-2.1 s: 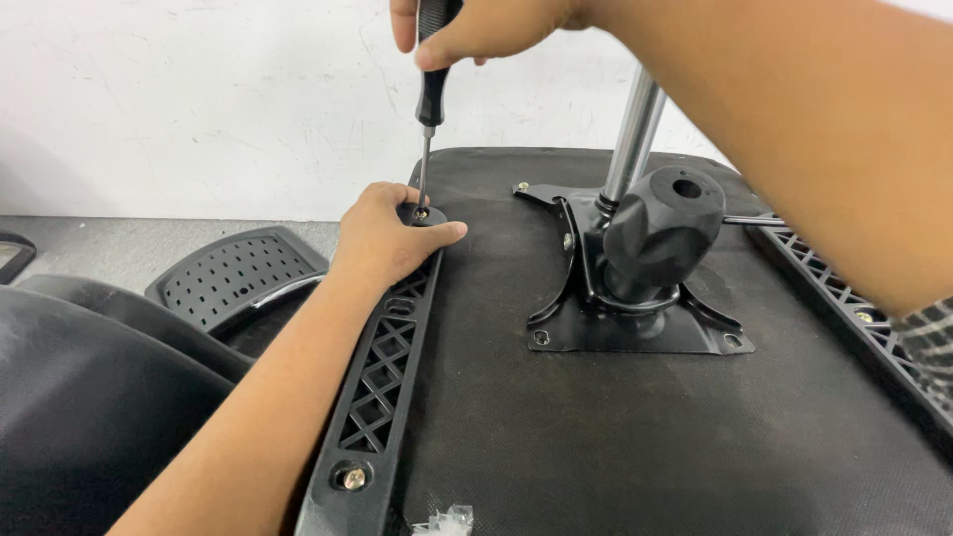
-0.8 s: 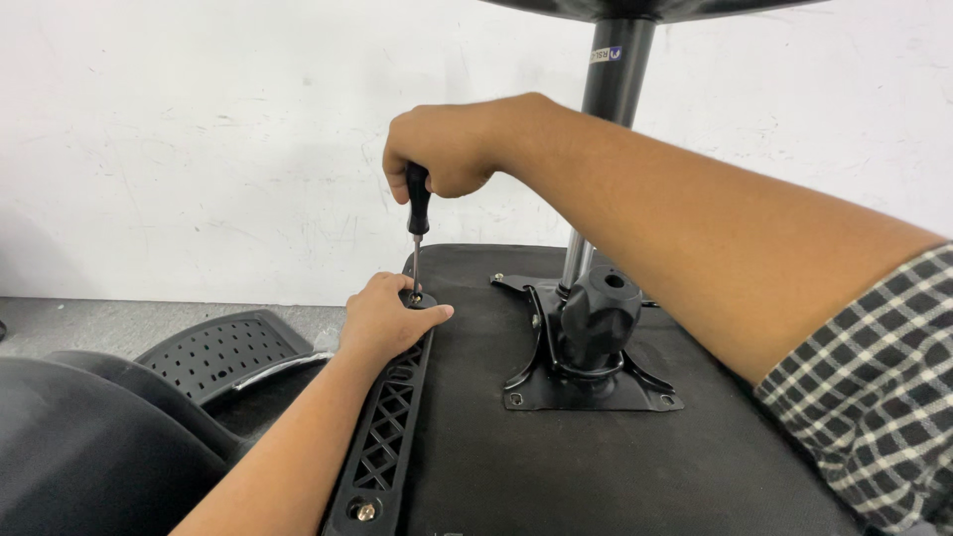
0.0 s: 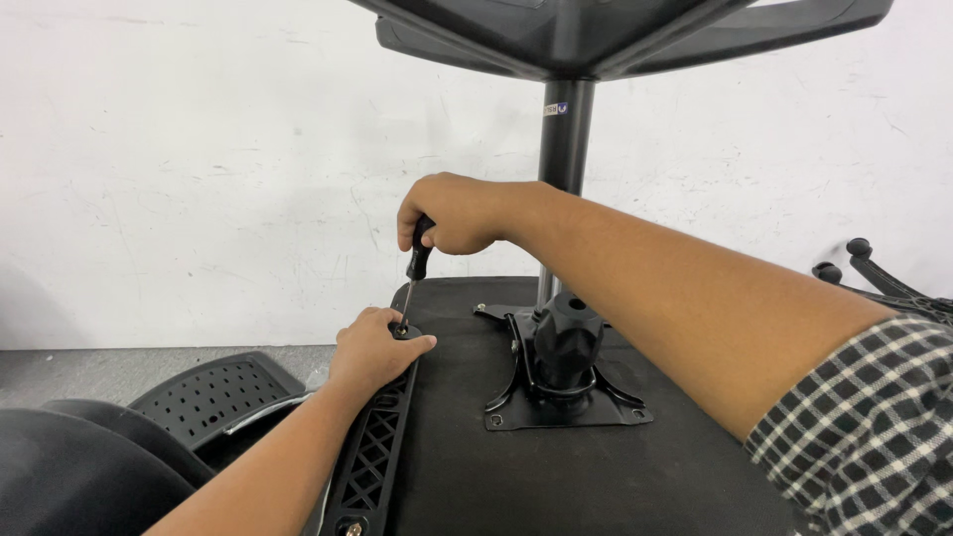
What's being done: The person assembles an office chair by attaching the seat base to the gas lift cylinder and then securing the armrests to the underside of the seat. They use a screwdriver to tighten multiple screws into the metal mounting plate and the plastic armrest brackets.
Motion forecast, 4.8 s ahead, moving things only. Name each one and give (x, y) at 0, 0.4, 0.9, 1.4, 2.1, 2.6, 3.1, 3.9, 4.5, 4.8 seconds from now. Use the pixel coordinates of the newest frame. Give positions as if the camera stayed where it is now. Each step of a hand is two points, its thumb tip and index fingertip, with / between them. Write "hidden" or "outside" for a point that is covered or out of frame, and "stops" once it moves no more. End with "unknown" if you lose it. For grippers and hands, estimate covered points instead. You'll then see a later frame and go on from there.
black-handled screwdriver: (417, 265) (413, 274) (416, 261) (433, 262) (439, 264) (437, 266) (433, 262) (426, 246) stops
left hand: (431, 343)/(400, 329) (432, 342)/(400, 326) (432, 346)/(397, 331) (439, 357)/(401, 337) (426, 348)/(401, 327) (429, 355)/(401, 329) (429, 344)/(394, 311) (439, 252)/(425, 247) (442, 237)/(438, 241) (430, 264)/(427, 253)
right hand: (422, 242)/(409, 249) (374, 234)/(413, 246) (395, 223)/(403, 206) (432, 216)/(443, 201) (440, 229)/(454, 213) (437, 230)/(453, 217) (435, 221)/(440, 179) (433, 220)/(423, 181) (442, 212)/(428, 191) (451, 208)/(441, 180)

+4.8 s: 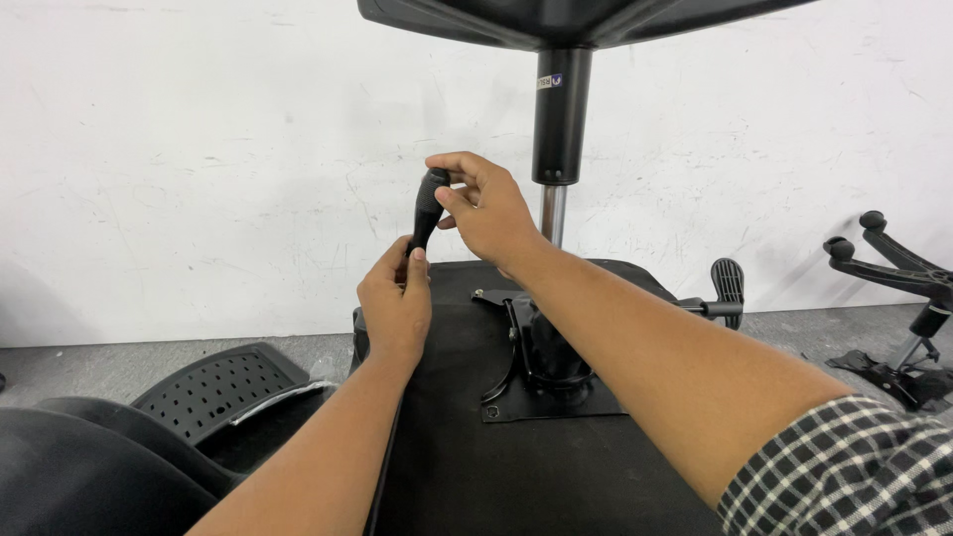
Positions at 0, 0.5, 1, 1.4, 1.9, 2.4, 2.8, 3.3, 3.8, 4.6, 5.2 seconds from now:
left hand: (418, 250)/(416, 239) (452, 264)/(410, 241) (475, 283)/(421, 252) (476, 283)/(416, 249) (455, 267)/(417, 240) (443, 259)/(424, 251) (478, 283)/(423, 257) (460, 272)/(424, 254) (453, 273)/(423, 254) (449, 278)/(423, 255) (448, 282)/(424, 257)
right hand: (436, 192)/(425, 163) (429, 194)/(428, 169) (427, 200)/(414, 170) (424, 199)/(415, 170) (436, 194)/(426, 172) (420, 203)/(426, 183) (418, 205)/(426, 183) (417, 212)/(427, 187) stops

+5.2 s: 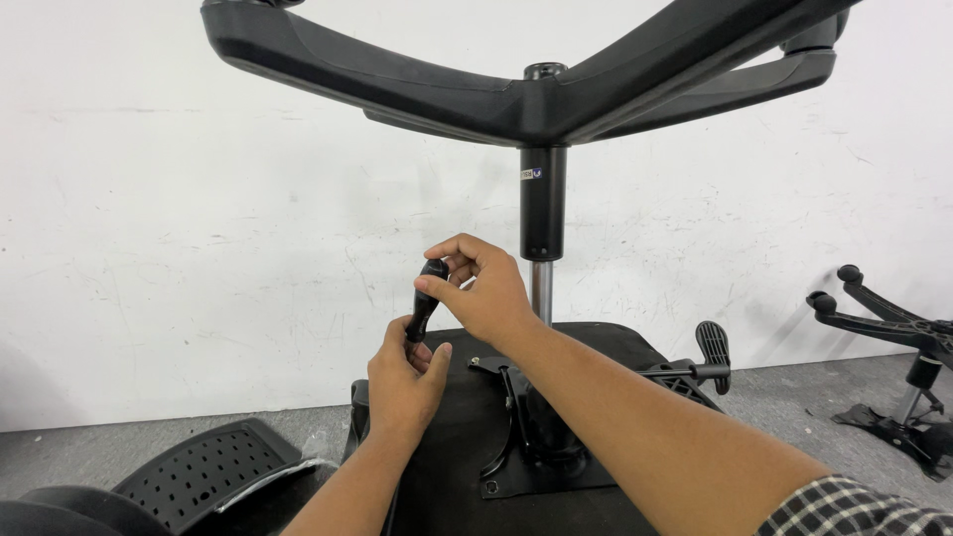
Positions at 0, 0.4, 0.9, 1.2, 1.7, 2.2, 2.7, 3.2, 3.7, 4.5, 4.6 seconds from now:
left hand: (446, 349)/(422, 325) (448, 352)/(422, 324) (448, 354)/(422, 324) (448, 352)/(422, 324) (441, 342)/(423, 323) (419, 330)/(422, 322) (427, 328)/(409, 319) (470, 350)/(417, 322) (451, 335)/(421, 319) (423, 326)/(411, 319) (425, 327)/(411, 323)

